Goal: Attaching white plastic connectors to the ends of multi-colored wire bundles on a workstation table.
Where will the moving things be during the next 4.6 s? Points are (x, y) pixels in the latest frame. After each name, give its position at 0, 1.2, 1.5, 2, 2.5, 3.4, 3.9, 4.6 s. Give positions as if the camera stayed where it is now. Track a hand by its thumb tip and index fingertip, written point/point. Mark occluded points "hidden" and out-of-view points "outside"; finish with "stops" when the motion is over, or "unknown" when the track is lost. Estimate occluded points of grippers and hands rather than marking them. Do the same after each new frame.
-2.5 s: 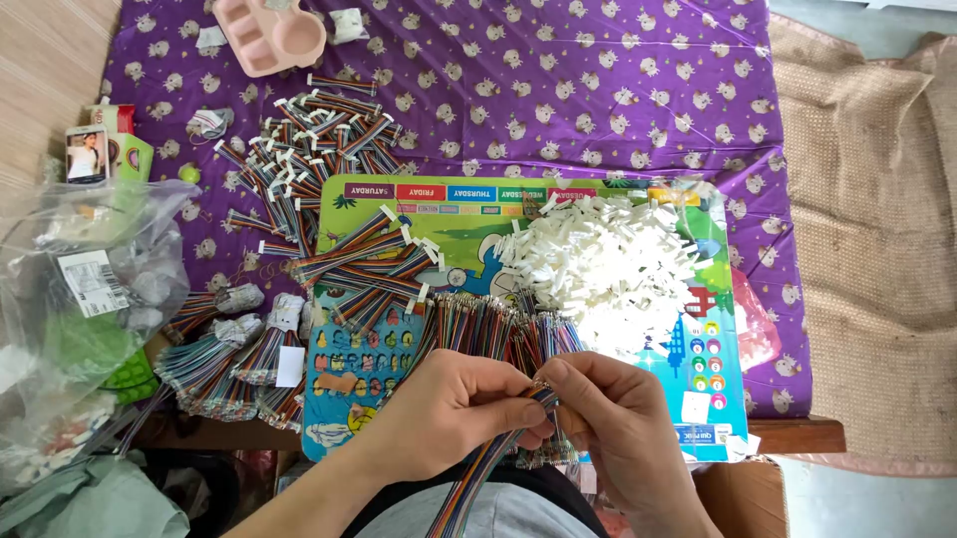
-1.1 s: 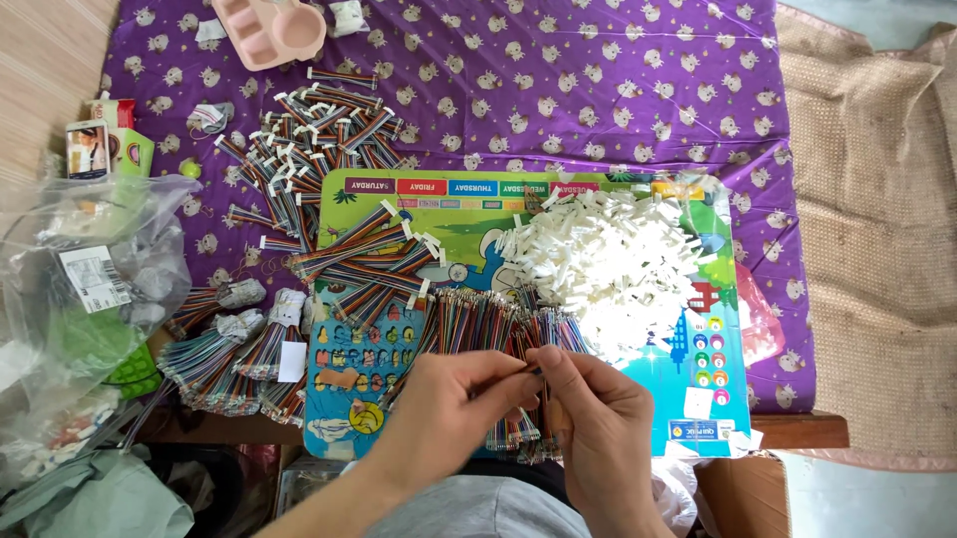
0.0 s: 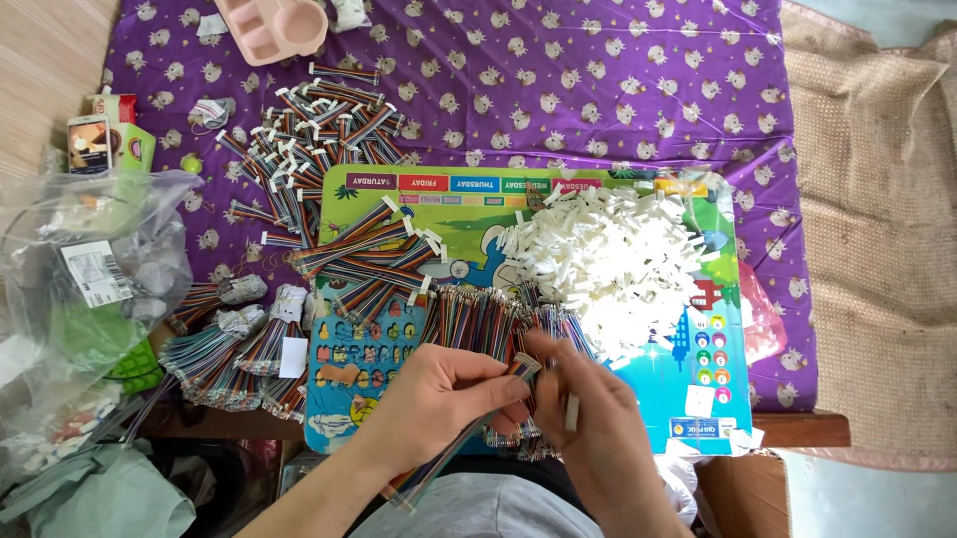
multi-colored wire bundle: (458, 438) (411, 467) (406, 470) (403, 467) (397, 473) (410, 464) (412, 478) (423, 462)
white plastic connector: (571, 412) (526, 447) (524, 447) (522, 446) (516, 456) (520, 447) stops
left hand: (527, 384)/(533, 405) (505, 472)/(491, 488) (499, 477)/(485, 492) (497, 472)/(476, 486) (498, 486)/(471, 489) (499, 472)/(484, 479) (501, 478)/(477, 490) (495, 456)/(465, 488)
right hand: (564, 345)/(525, 340) (534, 450)/(520, 434) (530, 453)/(518, 435) (528, 450)/(519, 440) (522, 461)/(516, 450) (519, 459)/(520, 448) (513, 466)/(514, 455) (505, 459)/(508, 452)

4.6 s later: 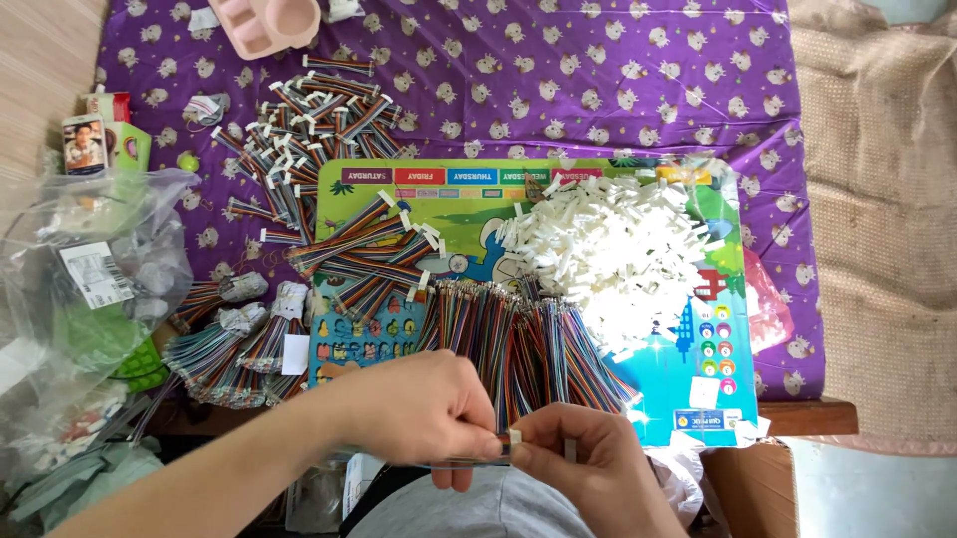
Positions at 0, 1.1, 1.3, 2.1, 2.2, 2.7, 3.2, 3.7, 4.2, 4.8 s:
multi-colored wire bundle: (419, 462) (481, 422) (481, 421) (401, 387) (358, 296) (364, 281) stops
white plastic connector: (514, 439) (516, 413) (518, 412) (485, 353) (472, 334) (413, 243) stops
multi-colored wire bundle: hidden hidden hidden hidden hidden (602, 367) (573, 358) (574, 318) (540, 331) (509, 358)
left hand: (495, 451)/(465, 484) (503, 427)/(463, 448) (509, 429)/(477, 454) (461, 382)/(470, 373) (420, 281)/(421, 289) (510, 359)/(513, 362) (568, 387)/(595, 379) (564, 408)/(572, 395) (565, 382)/(580, 382) (510, 284)/(530, 298)
right hand: (506, 452)/(509, 446) (515, 424)/(513, 413) (520, 419)/(517, 411) (560, 392)/(541, 378) (618, 366)/(612, 365) (622, 402)/(619, 411) (587, 424)/(553, 420) (552, 408)/(557, 443) (548, 420)/(576, 472) (536, 434)/(511, 421)

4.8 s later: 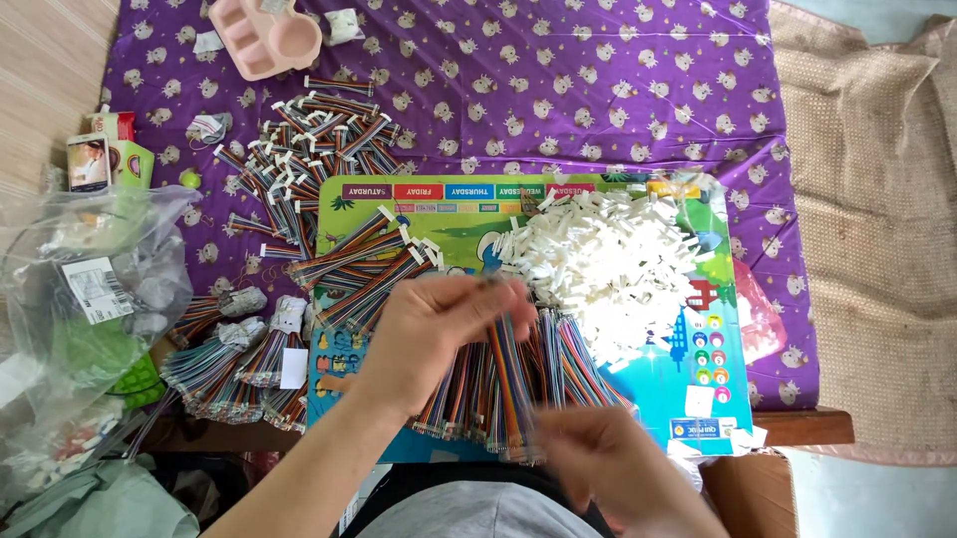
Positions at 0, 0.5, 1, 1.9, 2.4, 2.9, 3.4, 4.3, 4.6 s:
multi-colored wire bundle: (508, 366) (490, 461) (494, 457) (483, 449) (469, 429) (472, 430) (455, 455) (465, 431) (432, 451)
left hand: (510, 293)/(528, 307) (549, 406)/(527, 430) (537, 410)/(553, 415) (548, 396)/(548, 424) (535, 373)/(547, 384) (535, 382)/(548, 391) (534, 401)/(541, 417) (521, 449)/(526, 463) (507, 449)/(504, 465)
right hand: (535, 443)/(511, 430) (544, 368)/(527, 370) (552, 368)/(531, 375) (528, 374)/(520, 364) (550, 348)/(522, 343) (559, 341)/(522, 358) (540, 379)/(520, 377) (537, 420)/(521, 395) (531, 434)/(519, 417)

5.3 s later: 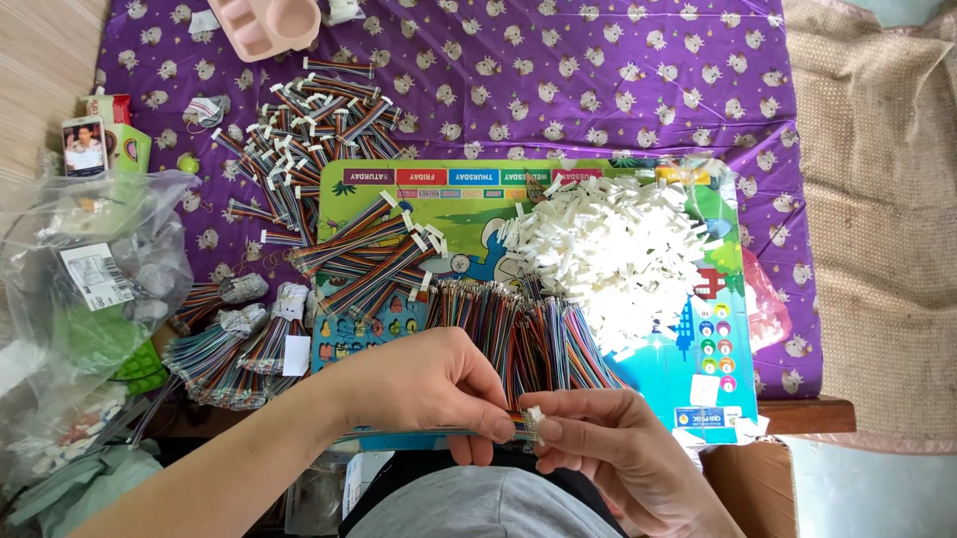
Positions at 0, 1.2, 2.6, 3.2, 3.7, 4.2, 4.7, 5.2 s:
multi-colored wire bundle: (431, 433) (420, 436) (423, 467) (431, 450) (459, 447) (505, 431) (499, 424) (501, 416)
left hand: (513, 435)/(500, 450) (512, 439)/(491, 451) (517, 442)/(494, 463) (505, 435)/(470, 468) (522, 417)/(516, 433) (523, 411)/(474, 438) (516, 444)/(492, 460) (523, 428)/(485, 457)
right hand: (542, 429)/(520, 404) (540, 431)/(522, 405) (530, 432)/(522, 415) (524, 441)/(524, 429) (535, 427)/(529, 414) (539, 420)/(531, 408) (529, 431)/(526, 416) (530, 428)/(528, 411)

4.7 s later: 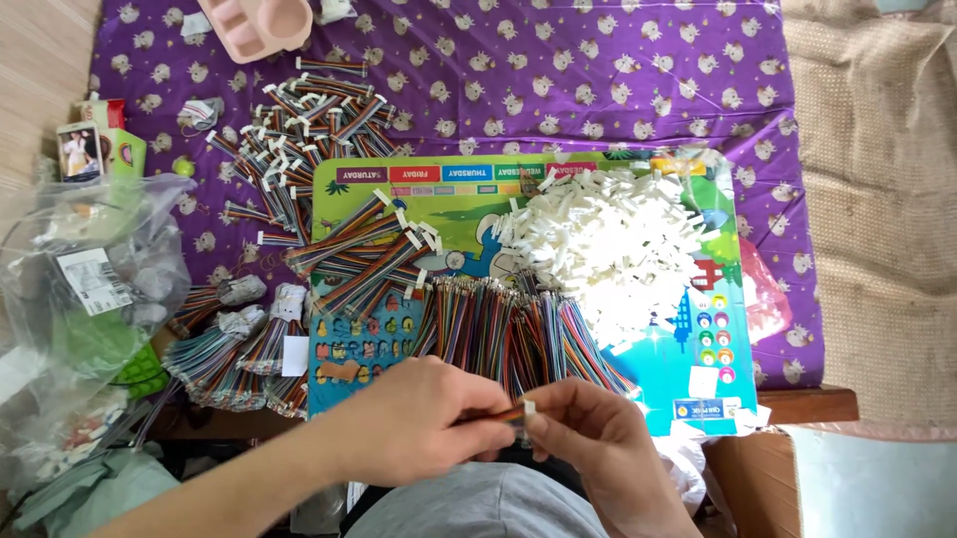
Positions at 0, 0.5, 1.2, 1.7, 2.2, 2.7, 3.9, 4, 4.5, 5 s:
multi-colored wire bundle: (493, 417) (495, 409) (482, 377) (372, 266) hidden hidden hidden hidden hidden hidden
white plastic connector: (529, 412) (531, 408) (520, 369) (419, 233) hidden hidden hidden hidden hidden hidden
multi-colored wire bundle: hidden hidden hidden hidden (548, 354) (564, 348) (494, 330) (499, 329) (461, 441) (436, 459)
handful of white plastic connectors: hidden hidden hidden hidden (639, 241) (639, 270) (564, 417) (570, 418) (565, 416) (561, 415)
left hand: (511, 437)/(488, 453) (518, 421)/(481, 450) (504, 395)/(499, 412) (451, 299)/(460, 277) (552, 403)/(557, 404) (557, 395)/(565, 390) (508, 326)/(534, 328) (520, 349)/(537, 360) (524, 382)/(523, 400) (508, 408)/(516, 419)
right hand: (526, 424)/(523, 409) (526, 421)/(525, 405) (520, 389)/(517, 372) (605, 274)/(623, 251) (631, 233)/(640, 274) (648, 240)/(643, 235) (506, 406)/(518, 435) (516, 405)/(524, 437) (542, 367)/(520, 344) (518, 353)/(520, 395)

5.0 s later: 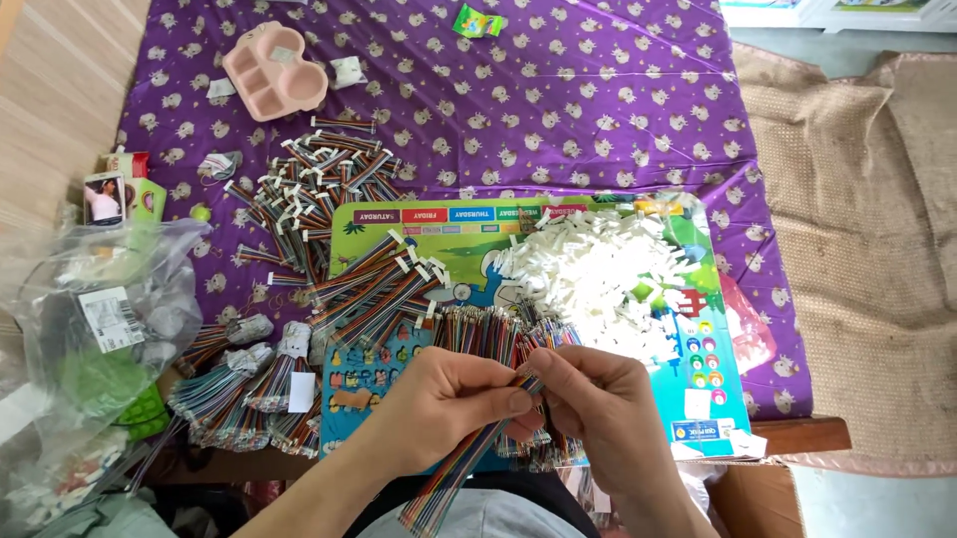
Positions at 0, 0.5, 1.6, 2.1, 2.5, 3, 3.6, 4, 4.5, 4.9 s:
multi-colored wire bundle: (468, 453) (471, 457) (444, 426) (445, 437) (425, 437) (427, 425) (426, 432) (419, 435) stops
handful of white plastic connectors: (575, 416) (571, 412) (566, 406) (548, 438) (559, 434) (577, 449) (573, 442) (574, 438) (573, 429) (568, 428)
white plastic connector: hidden hidden hidden (516, 390) (524, 395) (527, 417) (522, 425) (525, 429) (522, 428) (516, 425)
left hand: (532, 401)/(538, 414) (531, 405)/(539, 414) (496, 377)/(512, 387) (507, 397)/(521, 407) (508, 418)/(496, 440) (507, 422)/(493, 439) (498, 434)/(480, 450) (499, 443)/(477, 459) (500, 438)/(481, 453) (497, 438)/(474, 450)
right hand: (536, 357)/(539, 395) (539, 363)/(522, 380) (563, 384)/(544, 367) (519, 389)/(505, 386) (527, 397)/(515, 390) (531, 418)/(521, 409) (525, 430)/(522, 421) (528, 432)/(522, 421) (522, 437)/(520, 430) (516, 430)/(515, 424)

